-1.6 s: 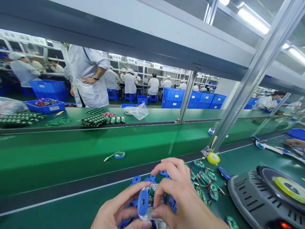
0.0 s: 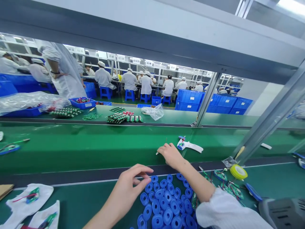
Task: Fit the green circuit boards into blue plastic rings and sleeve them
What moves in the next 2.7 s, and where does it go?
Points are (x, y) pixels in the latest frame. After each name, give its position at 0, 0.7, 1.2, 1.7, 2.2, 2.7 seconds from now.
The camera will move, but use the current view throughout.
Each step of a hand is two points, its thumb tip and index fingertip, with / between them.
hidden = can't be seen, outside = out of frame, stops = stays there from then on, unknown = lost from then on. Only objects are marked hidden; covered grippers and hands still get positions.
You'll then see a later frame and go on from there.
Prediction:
green circuit board with blue base: (165, 158) (176, 185) (181, 201) (175, 212) outside outside
blue oval plastic ring: hidden (148, 185) (157, 184) (162, 190) (170, 181) (170, 179)
white plastic handle shell: (46, 218) (46, 218) (46, 218) (46, 218) (46, 218) outside
left hand: (150, 178)/(155, 175) (150, 187)/(153, 186) (159, 185)/(159, 182) (156, 197)/(163, 192) (80, 187)/(102, 174) outside/(65, 210)
right hand: (162, 156)/(161, 153) (175, 161)/(175, 162) (166, 190)/(164, 193) (162, 191)/(163, 203) (172, 185)/(170, 188) (173, 183)/(170, 186)

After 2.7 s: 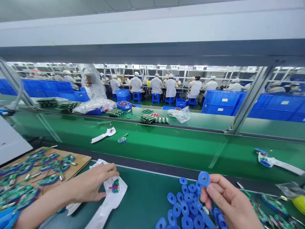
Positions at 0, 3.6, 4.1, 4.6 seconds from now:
green circuit board with blue base: (206, 218) (238, 214) hidden hidden
blue oval plastic ring: (204, 179) (194, 194) (198, 193) (201, 178)
white plastic handle shell: (111, 197) (217, 203) (218, 195) (220, 198)
right hand: (208, 183)/(203, 186) (205, 204)/(211, 208) (210, 189)/(212, 195) (213, 174)/(206, 174)

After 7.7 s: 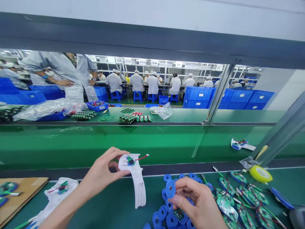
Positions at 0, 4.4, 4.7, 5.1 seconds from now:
green circuit board with blue base: (180, 215) hidden (189, 197) (161, 145)
blue oval plastic ring: (170, 188) (169, 198) (160, 179) (149, 146)
white plastic handle shell: (135, 174) (181, 196) (175, 194) (154, 141)
green circuit board with blue base: hidden (236, 183) (236, 183) (232, 172)
right hand: (169, 196)/(171, 196) (188, 195)/(182, 198) (187, 193)/(182, 183) (220, 165)/(216, 167)

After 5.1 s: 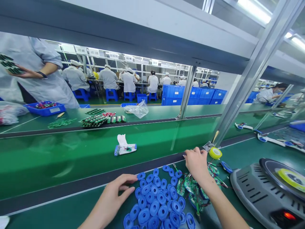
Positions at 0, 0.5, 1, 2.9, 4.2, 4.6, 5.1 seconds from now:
green circuit board with blue base: (192, 159) (192, 151) (164, 188) hidden hidden hidden hidden
blue oval plastic ring: (141, 176) (140, 177) (143, 180) (140, 187) (114, 177) (135, 197) (140, 197)
left hand: (133, 182)/(138, 177) (139, 178)/(146, 175) (145, 176)/(144, 173) (136, 195)/(141, 194) (118, 177)/(123, 161) (140, 212)/(143, 187) (143, 211)/(149, 187)
right hand: (186, 155)/(184, 158) (193, 144)/(194, 144) (151, 186)/(152, 187) (151, 190)/(146, 197) (160, 190)/(160, 203) (151, 208)/(147, 202) (152, 200)/(152, 203)

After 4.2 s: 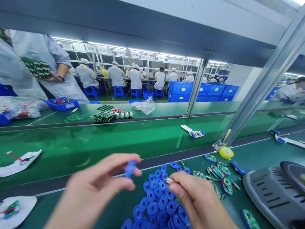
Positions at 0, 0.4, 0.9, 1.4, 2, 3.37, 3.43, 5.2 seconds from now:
blue oval plastic ring: (130, 169) (151, 191) (155, 192) (155, 197) (154, 193) (133, 187) (132, 187) hidden
left hand: (130, 169)/(135, 154) (153, 206)/(155, 181) (156, 204)/(161, 181) (152, 208)/(163, 182) (155, 209)/(162, 187) (131, 185)/(141, 181) (127, 186)/(139, 180) unknown
right hand: (172, 186)/(172, 198) (165, 203)/(159, 196) (164, 195)/(163, 198) (167, 190)/(164, 206) (163, 194)/(160, 202) (173, 177)/(171, 180) (174, 176)/(172, 180) (158, 190)/(156, 199)

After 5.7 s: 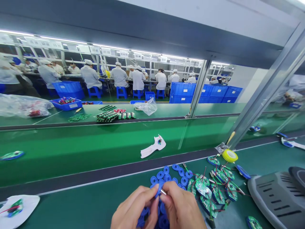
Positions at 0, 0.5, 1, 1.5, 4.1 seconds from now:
green circuit board with blue base: hidden (193, 188) (191, 191) (175, 189) hidden
blue oval plastic ring: (159, 188) (186, 158) (180, 159) (162, 177) hidden
white plastic handle shell: (154, 147) (161, 145) (137, 174) (140, 169) hidden
right hand: (165, 192)/(160, 197) (192, 163)/(188, 167) (184, 163)/(183, 168) (166, 178)/(165, 180) outside

